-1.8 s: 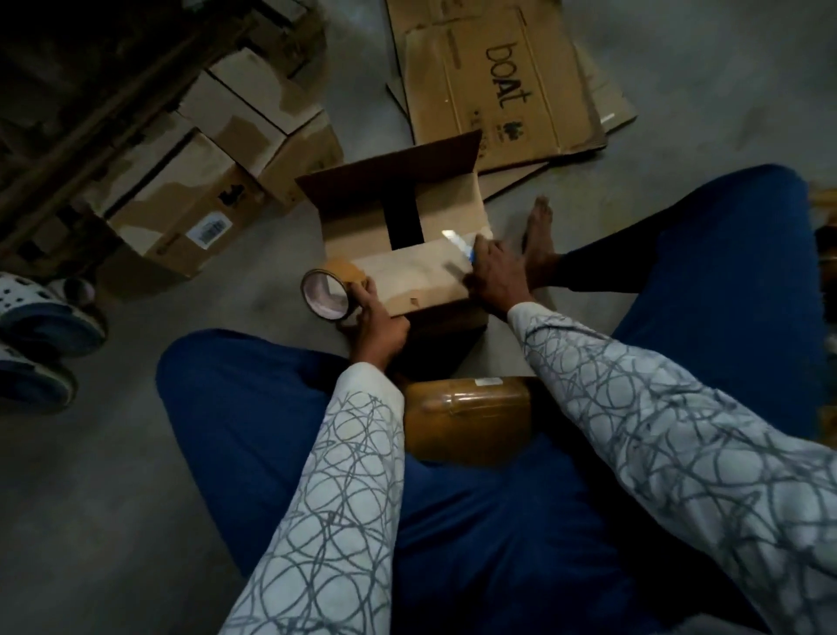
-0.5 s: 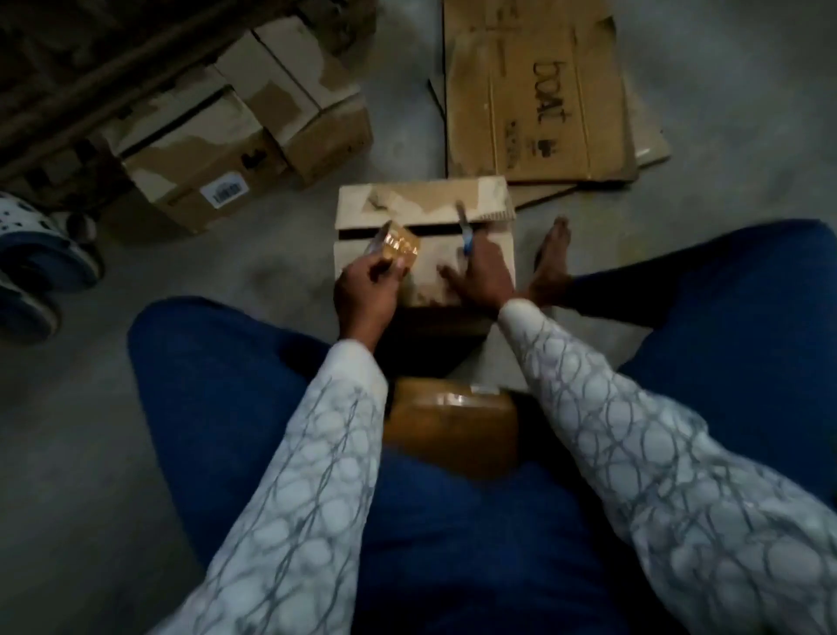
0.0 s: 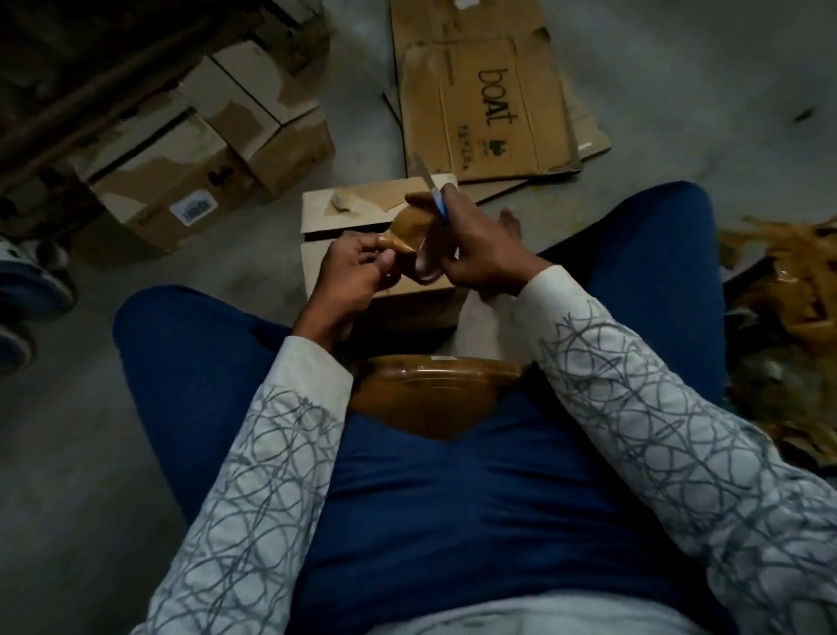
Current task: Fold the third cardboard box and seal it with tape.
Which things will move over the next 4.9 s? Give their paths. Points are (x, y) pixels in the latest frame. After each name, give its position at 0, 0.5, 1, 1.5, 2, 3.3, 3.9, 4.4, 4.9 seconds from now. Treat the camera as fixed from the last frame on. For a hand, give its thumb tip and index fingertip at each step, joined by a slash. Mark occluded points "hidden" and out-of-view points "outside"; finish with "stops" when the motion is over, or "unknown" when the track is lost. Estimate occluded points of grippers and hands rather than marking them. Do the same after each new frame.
brown tape roll: (418, 242) (450, 249) (452, 248) (450, 238) (468, 244) (483, 236) (482, 239) (420, 248) (400, 206)
blue-handled knife: (434, 192) (474, 190) (456, 197) (484, 181) (501, 187) (536, 178) (524, 181) (425, 208) (407, 168)
left hand: (386, 254)/(396, 249) (413, 273)/(429, 281) (424, 288)/(418, 295) (383, 265)/(385, 267) (351, 258)/(349, 244) (381, 262)/(363, 218) (387, 260)/(378, 243) (328, 238)/(326, 247) (319, 210)/(318, 222)
right hand: (432, 259)/(425, 201) (471, 248)/(465, 197) (463, 244)/(464, 193) (462, 239)/(472, 182) (475, 249)/(483, 190) (488, 220)/(503, 186) (489, 235)/(494, 191) (427, 273)/(426, 224) (402, 227)/(408, 186)

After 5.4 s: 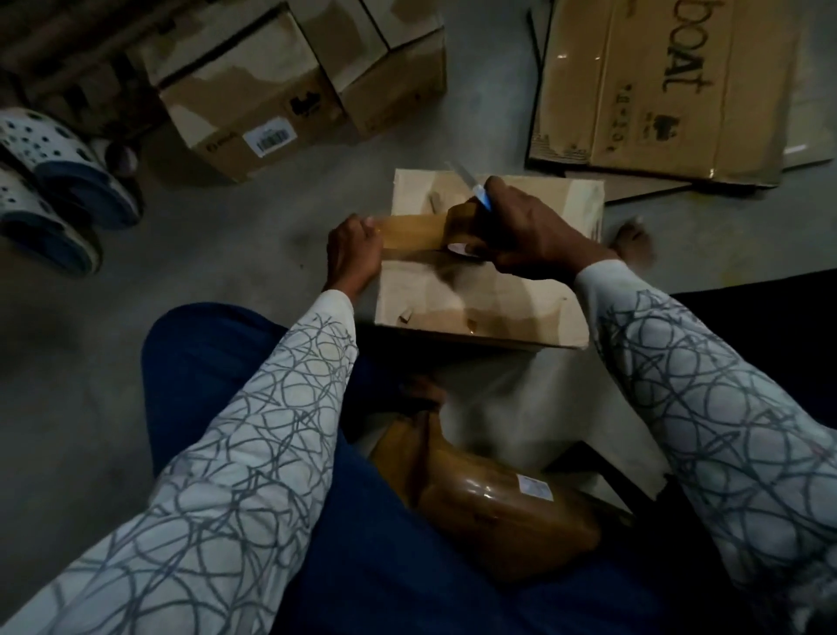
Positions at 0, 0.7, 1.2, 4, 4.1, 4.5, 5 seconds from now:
cardboard box: (487, 262) (489, 260) (488, 260) (506, 272) (508, 270) (508, 255) (503, 204)
brown tape roll: (469, 229) (455, 235) (452, 234) (628, 302) (627, 302) (610, 310) (535, 319)
blue-handled knife: (475, 190) (454, 203) (451, 206) (640, 251) (641, 249) (631, 258) (565, 279)
left hand: (365, 219)/(367, 230) (367, 228)/(388, 233) (379, 236)/(373, 242) (564, 315)/(507, 259) (606, 337)/(544, 272) (575, 361)/(553, 274) (499, 323)/(487, 286)
right hand: (469, 250)/(485, 210) (469, 258)/(465, 219) (464, 260)/(460, 220) (606, 291)/(642, 235) (608, 294)/(649, 229) (585, 292)/(651, 237) (534, 310)/(551, 297)

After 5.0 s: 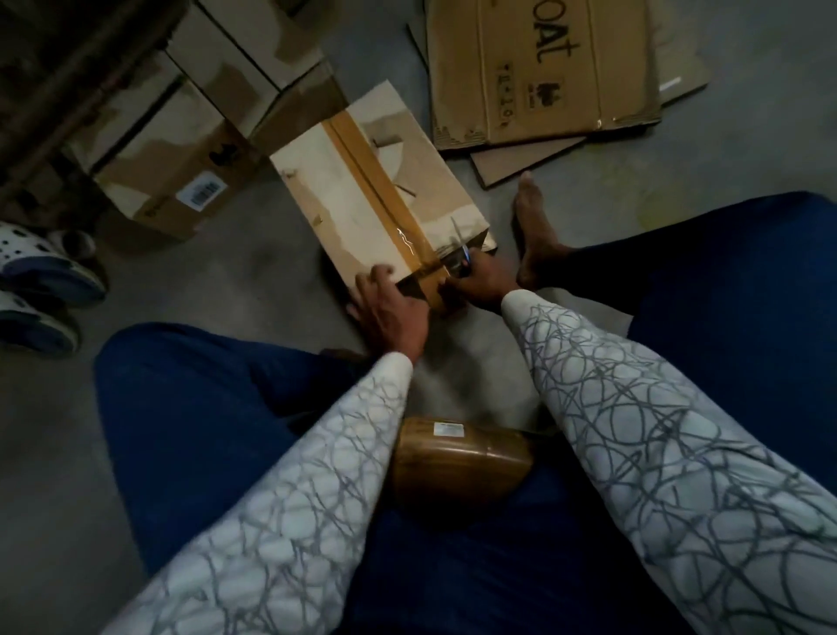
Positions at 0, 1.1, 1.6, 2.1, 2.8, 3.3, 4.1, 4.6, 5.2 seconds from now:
cardboard box: (382, 196) (378, 226) (312, 213) (286, 234) (291, 258) stops
brown tape roll: (449, 291) (465, 328) (388, 319) (372, 332) (370, 349) (373, 357) (361, 354) hidden hidden
blue-handled knife: (464, 249) (453, 257) (435, 218) (405, 235) (367, 307) (364, 319) (404, 315) (434, 300) (422, 299)
left hand: (409, 300)/(391, 271) (455, 306)/(458, 300) (379, 284)/(380, 293) (361, 307)/(371, 315) (361, 326)/(355, 330) (364, 339)/(367, 338) (364, 338)/(368, 343) (386, 341)/(386, 343) (396, 358)/(398, 353)
right hand: (442, 283)/(460, 268) (452, 284)/(462, 269) (410, 263)/(429, 242) (378, 256)/(400, 258) (381, 317)/(375, 309) (374, 332)/(376, 323) (421, 336)/(419, 315) (432, 307)/(451, 304) (423, 305)/(440, 307)

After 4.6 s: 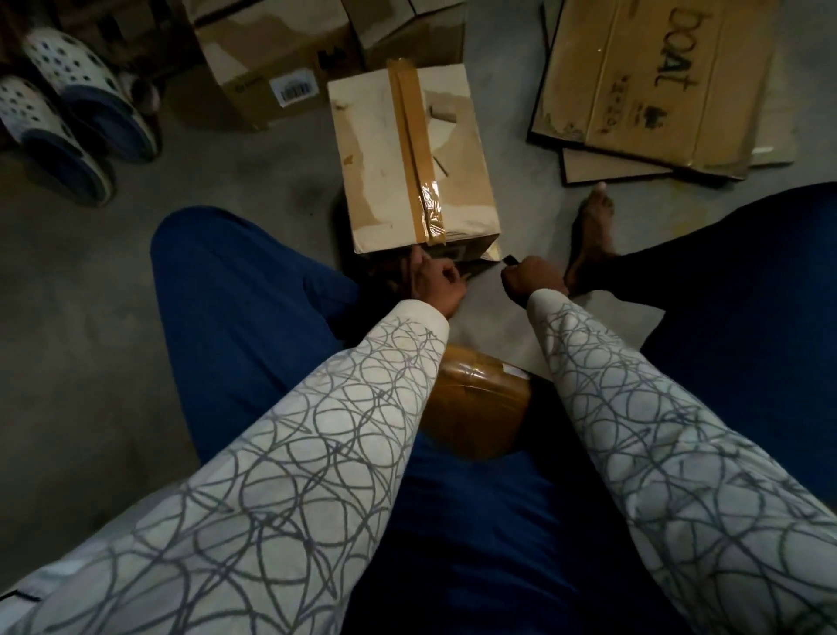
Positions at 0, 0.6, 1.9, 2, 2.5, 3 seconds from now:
brown tape roll: hidden hidden (444, 295) (441, 293) (419, 279) (290, 157)
blue-handled knife: (510, 262) (499, 257) (452, 209) (447, 208) (471, 189) (522, 172)
left hand: (462, 281)/(461, 283) (467, 300)/(469, 296) (464, 298)/(465, 290) (461, 292)/(462, 280) (426, 241)/(426, 243) (305, 163)/(305, 160)
right hand: (509, 267)/(522, 272) (501, 263)/(510, 272) (444, 245)/(457, 228) (439, 246)/(454, 227) (458, 229)/(469, 211) (489, 196)/(505, 191)

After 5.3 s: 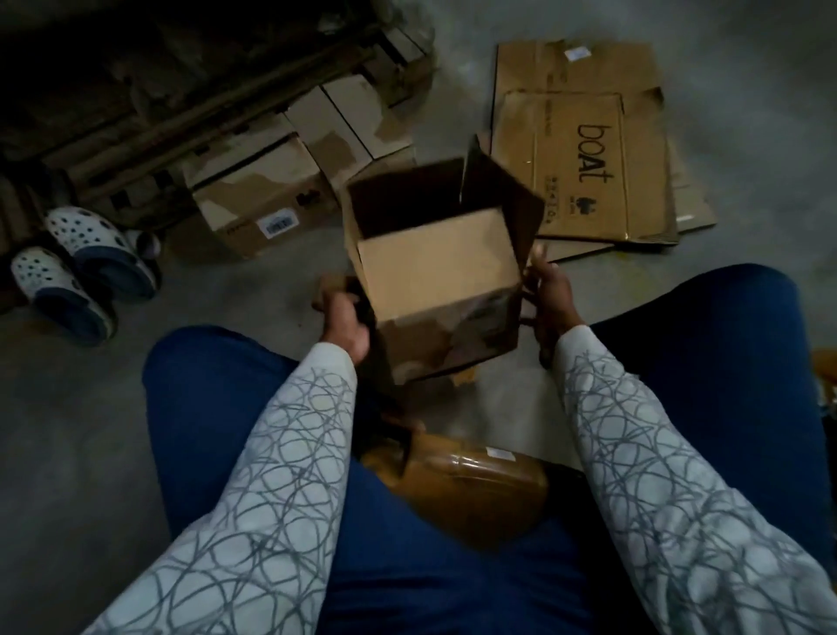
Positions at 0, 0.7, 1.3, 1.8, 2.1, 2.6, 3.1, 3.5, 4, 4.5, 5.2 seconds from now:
cardboard box: (441, 275) (453, 289) (474, 298) (455, 322) (478, 325) (464, 327) (456, 322) (459, 319) stops
brown tape roll: (335, 293) (393, 345) (443, 388) (333, 344) (348, 342) (368, 339) (346, 325) (354, 337) (388, 349) (399, 343) (428, 404)
blue-handled knife: hidden hidden (449, 242) (519, 290) (559, 317) (550, 322) (511, 316) (484, 321) (499, 320) stops
left hand: (345, 286)/(360, 287) (367, 272)/(391, 287) (418, 357)/(436, 363) (361, 332)/(377, 330) unknown
right hand: (536, 236)/(523, 254) (558, 198)/(520, 224) (433, 269)/(449, 231) (500, 344)/(551, 317) (530, 343)/(556, 335) (534, 337)/(545, 330) (497, 335)/(522, 311) (471, 325)/(485, 334) (435, 323)/(439, 340) (387, 354)/(402, 345) (405, 395)/(419, 385)

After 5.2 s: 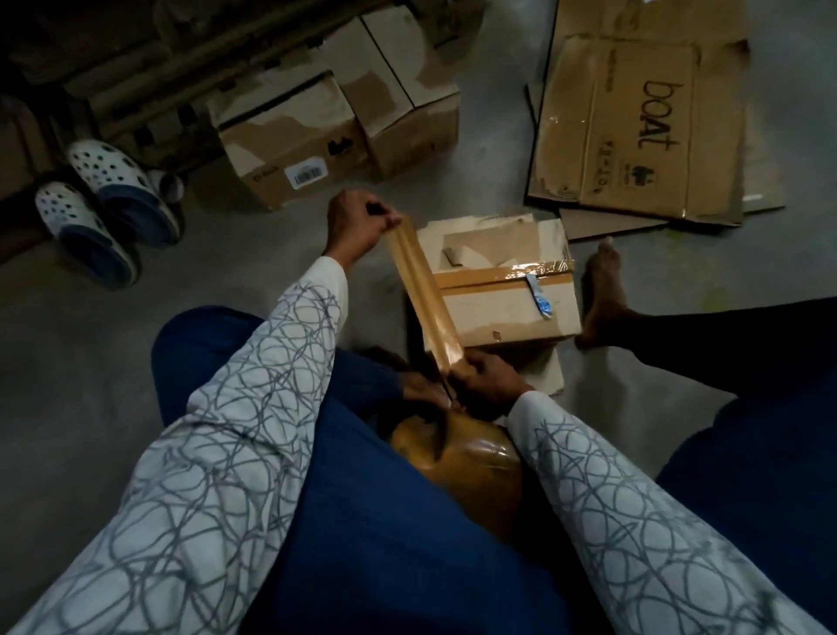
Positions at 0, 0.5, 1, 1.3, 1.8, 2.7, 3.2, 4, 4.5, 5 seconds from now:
cardboard box: (497, 285) (497, 285) (497, 285) (497, 285) (499, 285) (502, 283) (497, 280) (497, 229) stops
brown tape roll: (460, 380) (427, 366) (434, 371) (430, 371) (437, 378) (438, 376) (445, 377) (442, 326) (445, 323) (447, 320)
blue-handled knife: (539, 296) (539, 296) (539, 296) (539, 296) (539, 296) (539, 296) (539, 296) (539, 296) (539, 296) (534, 233)
left hand: (401, 224)/(392, 219) (417, 226)/(409, 223) (420, 231)/(407, 232) (404, 225)/(375, 211) (416, 243)/(417, 237) (422, 242)/(420, 243) (438, 322)/(433, 334) (429, 300)/(429, 303) unknown
right hand: (439, 369)/(451, 358) (415, 341)/(422, 349) (425, 341)/(432, 352) (415, 345)/(435, 350) (426, 347)/(453, 360) (437, 338)/(444, 352) (462, 341)/(458, 347) (431, 261)/(444, 289) unknown

